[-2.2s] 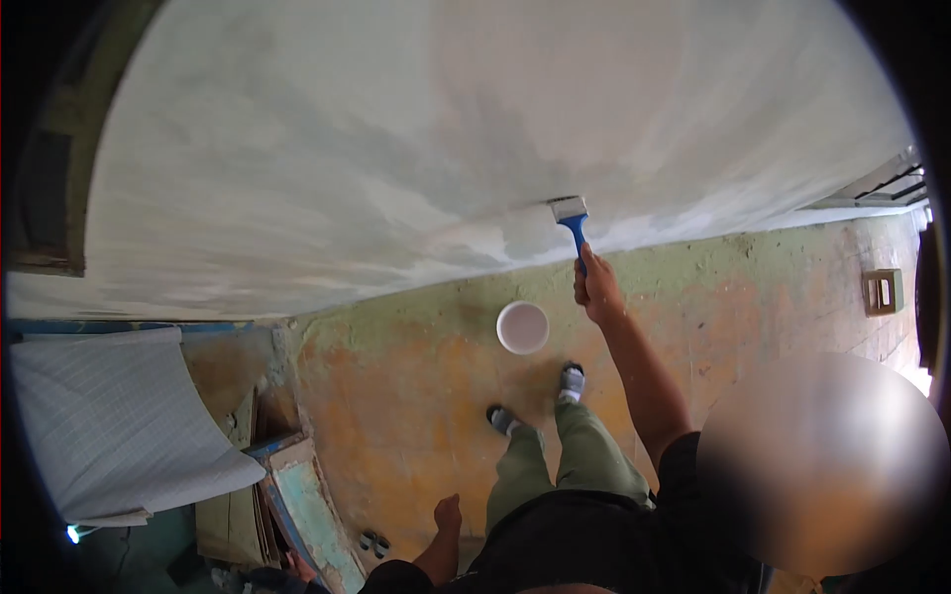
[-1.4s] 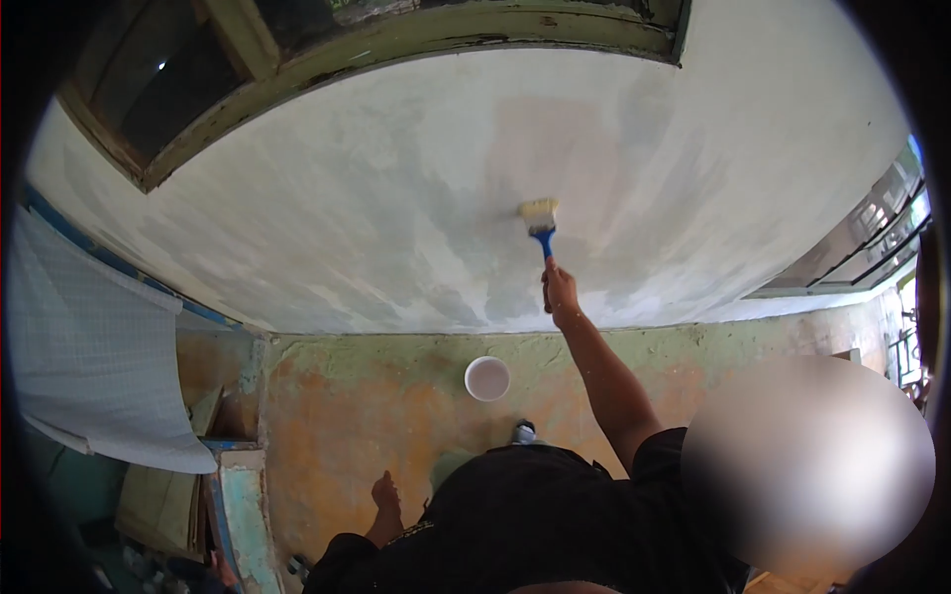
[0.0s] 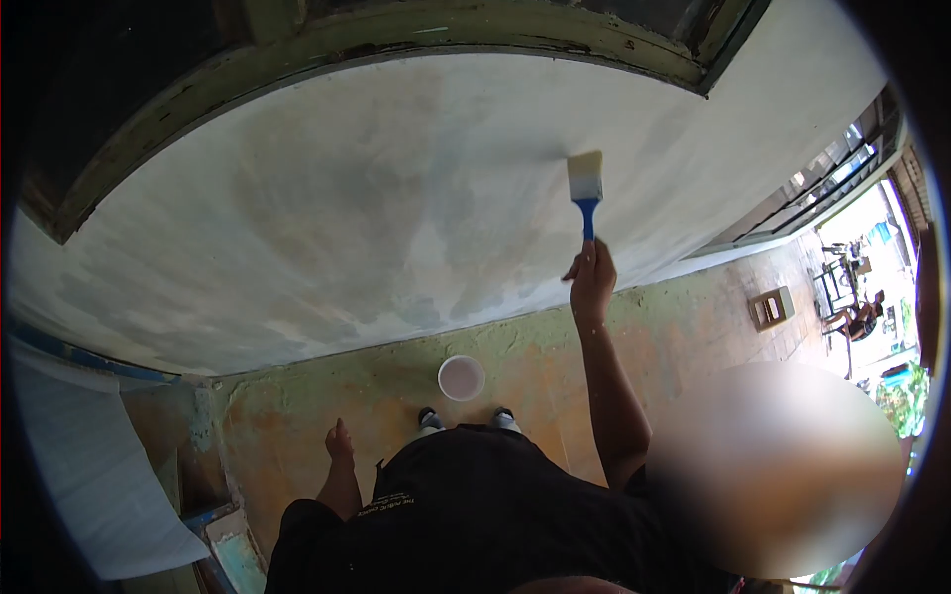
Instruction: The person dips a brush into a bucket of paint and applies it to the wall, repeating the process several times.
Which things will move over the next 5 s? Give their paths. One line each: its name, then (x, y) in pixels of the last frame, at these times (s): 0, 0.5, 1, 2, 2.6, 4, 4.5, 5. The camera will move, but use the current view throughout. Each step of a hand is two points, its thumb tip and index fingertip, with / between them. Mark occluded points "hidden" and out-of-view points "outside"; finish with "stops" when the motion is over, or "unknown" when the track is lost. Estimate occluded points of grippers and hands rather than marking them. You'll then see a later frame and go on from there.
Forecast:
blue-handled paintbrush: (587, 202) (538, 206) (554, 187) (590, 180) (546, 266) (480, 377) (468, 379) (464, 380)
left hand: (337, 418)/(342, 427) (323, 427)/(327, 436) (330, 407)/(332, 412) (334, 436)/(336, 440) (405, 436)/(405, 441) (446, 496)/(444, 498) (498, 465)/(490, 466) (504, 462)/(496, 465)
right hand: (590, 241)/(582, 235) (526, 249)/(539, 217) (568, 219)/(569, 192) (600, 215)/(604, 192) (552, 291)/(551, 266) (498, 382)/(498, 386) (474, 380)/(478, 381) (469, 383)/(473, 382)

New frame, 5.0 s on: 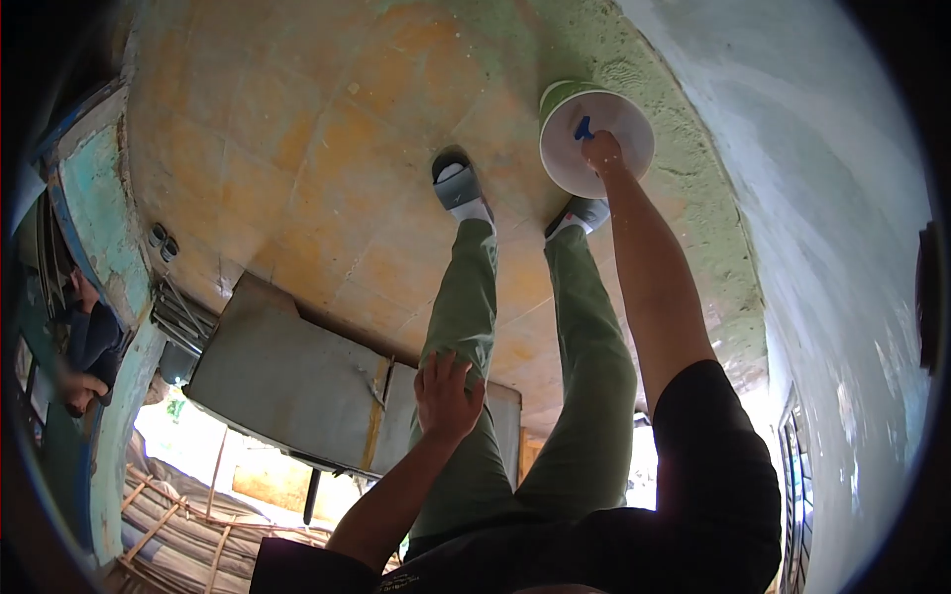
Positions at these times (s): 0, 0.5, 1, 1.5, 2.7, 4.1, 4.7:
blue-handled paintbrush: (582, 129) (595, 140) (595, 181) (600, 180) (601, 160) (599, 159) (593, 164)
right hand: (583, 144)/(587, 147) (603, 160)/(602, 163) (602, 206)/(595, 206) (607, 201)/(597, 201) (600, 182)/(594, 202) stops

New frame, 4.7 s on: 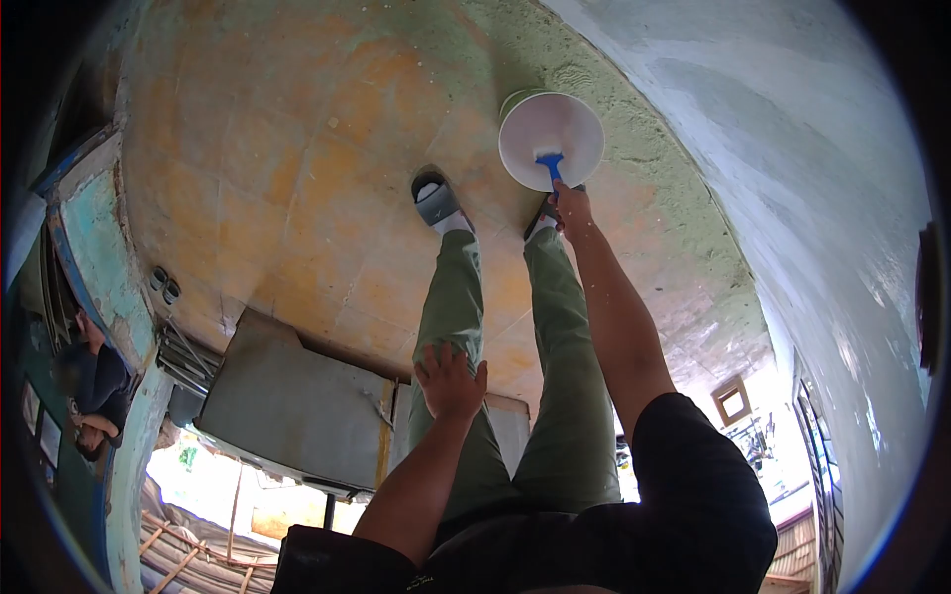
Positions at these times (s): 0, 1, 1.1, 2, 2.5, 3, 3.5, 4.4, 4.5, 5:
blue-handled paintbrush: (550, 160) (548, 185) (546, 186) (534, 16) outside (554, 22) (547, 3) (553, 10) (542, 15) outside
left hand: (481, 367)/(460, 356) (442, 371)/(418, 358) (442, 372)/(417, 358) (445, 353)/(419, 344) (446, 349)/(420, 340) (445, 350)/(421, 339) (442, 347)/(417, 337) (437, 349)/(412, 341) (436, 350)/(410, 342) (429, 353)/(405, 343)
right hand: (555, 178)/(552, 200) (537, 204)/(531, 215) (540, 203)/(529, 217) (525, 25)/(506, 37) (563, 16)/(543, 30) (542, 34)/(527, 54) (540, 11)/(521, 28) (540, 20)/(526, 39) (534, 24)/(516, 39) outside

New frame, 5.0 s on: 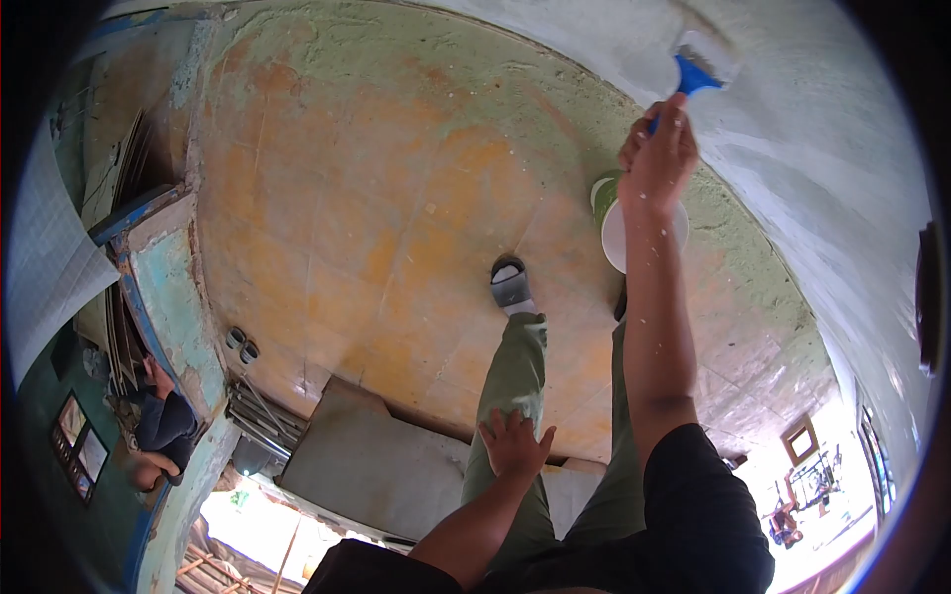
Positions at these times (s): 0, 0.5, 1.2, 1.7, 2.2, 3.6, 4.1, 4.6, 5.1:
blue-handled paintbrush: (694, 74) (660, 80) (738, 90) (889, 188) (731, 142) hidden hidden hidden hidden
left hand: (549, 430)/(526, 422) (545, 432)/(521, 425) (538, 440)/(514, 429) (552, 447)/(526, 436) (556, 445)/(529, 433) (429, 496)/(431, 492) (369, 518)/(379, 510) (175, 386)/(200, 355) (88, 245)/(131, 234)
right hand: (683, 97)/(652, 116) (644, 95)/(625, 115) (732, 120)/(696, 137) (865, 205)/(821, 193) (723, 162)/(698, 181) unknown

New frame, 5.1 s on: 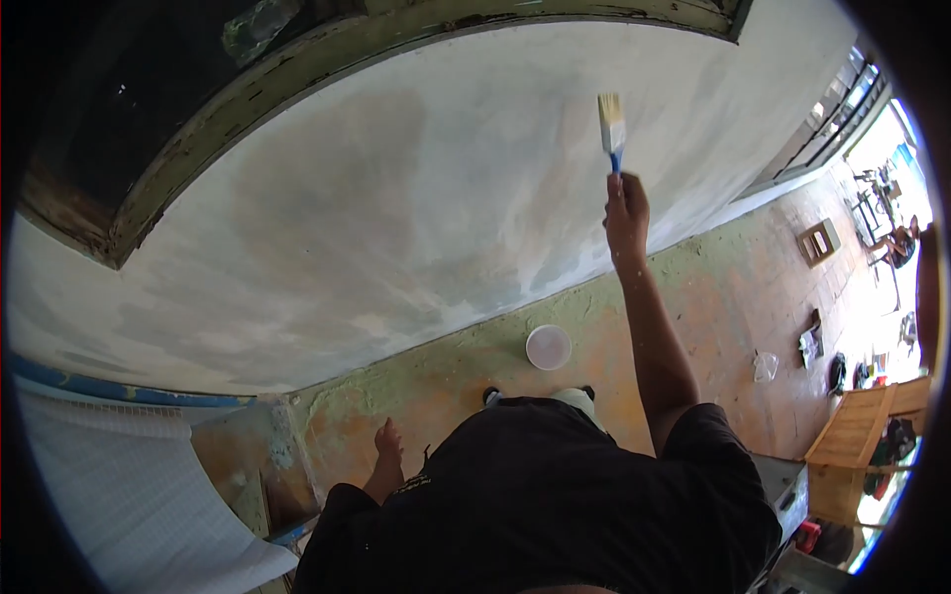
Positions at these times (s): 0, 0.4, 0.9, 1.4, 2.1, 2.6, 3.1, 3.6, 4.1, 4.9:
blue-handled paintbrush: (614, 150) (599, 127) (619, 171) (625, 104) (677, 119) (610, 173) (649, 157) (701, 137) (671, 150) (702, 102)
left hand: (387, 417)/(392, 425) (390, 407)/(393, 415) (398, 404)/(398, 412) (406, 411)/(401, 414) (404, 385)/(403, 391) (412, 424)/(411, 429) (465, 406)/(458, 410) (481, 447)/(476, 449) (507, 446)/(503, 452) (520, 437)/(507, 441)
right hand: (613, 176)/(607, 181) (594, 150)/(600, 151) (631, 193)/(613, 209) (636, 117)/(628, 151) (684, 148)/(678, 146) (611, 207)/(618, 181) (667, 181)/(649, 186) (713, 164)/(694, 159) (678, 170)/(669, 169) (711, 128)/(701, 126)

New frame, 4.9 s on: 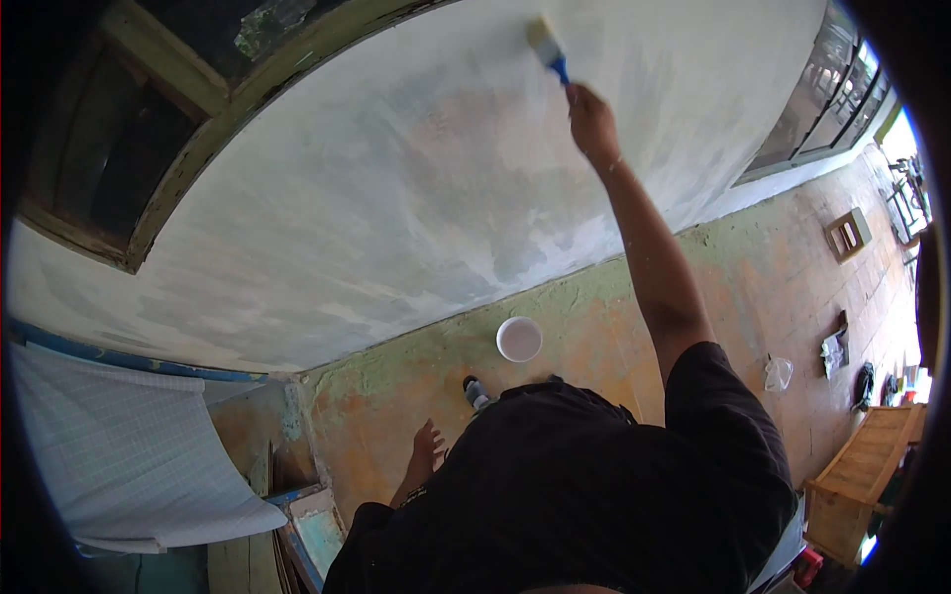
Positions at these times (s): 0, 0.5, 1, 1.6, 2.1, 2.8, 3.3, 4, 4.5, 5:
blue-handled paintbrush: (556, 62) (552, 116) (547, 163) (552, 115) (529, 242) (521, 351) (523, 344) stops
left hand: (433, 420)/(430, 423) (427, 435)/(429, 441) (426, 427)/(428, 433) (429, 441)/(430, 448) (447, 454)/(445, 456) (435, 450)/(436, 450) (488, 452)/(484, 450) (504, 449)/(496, 450) stops
right hand: (571, 88)/(567, 90) (569, 124)/(556, 132) (562, 174)/(549, 185) (570, 138)/(546, 143) (545, 258)/(537, 270) (530, 361)/(533, 362) (527, 346)/(531, 346) (522, 340)/(525, 339) (528, 349)/(530, 344) (527, 356)/(527, 347)

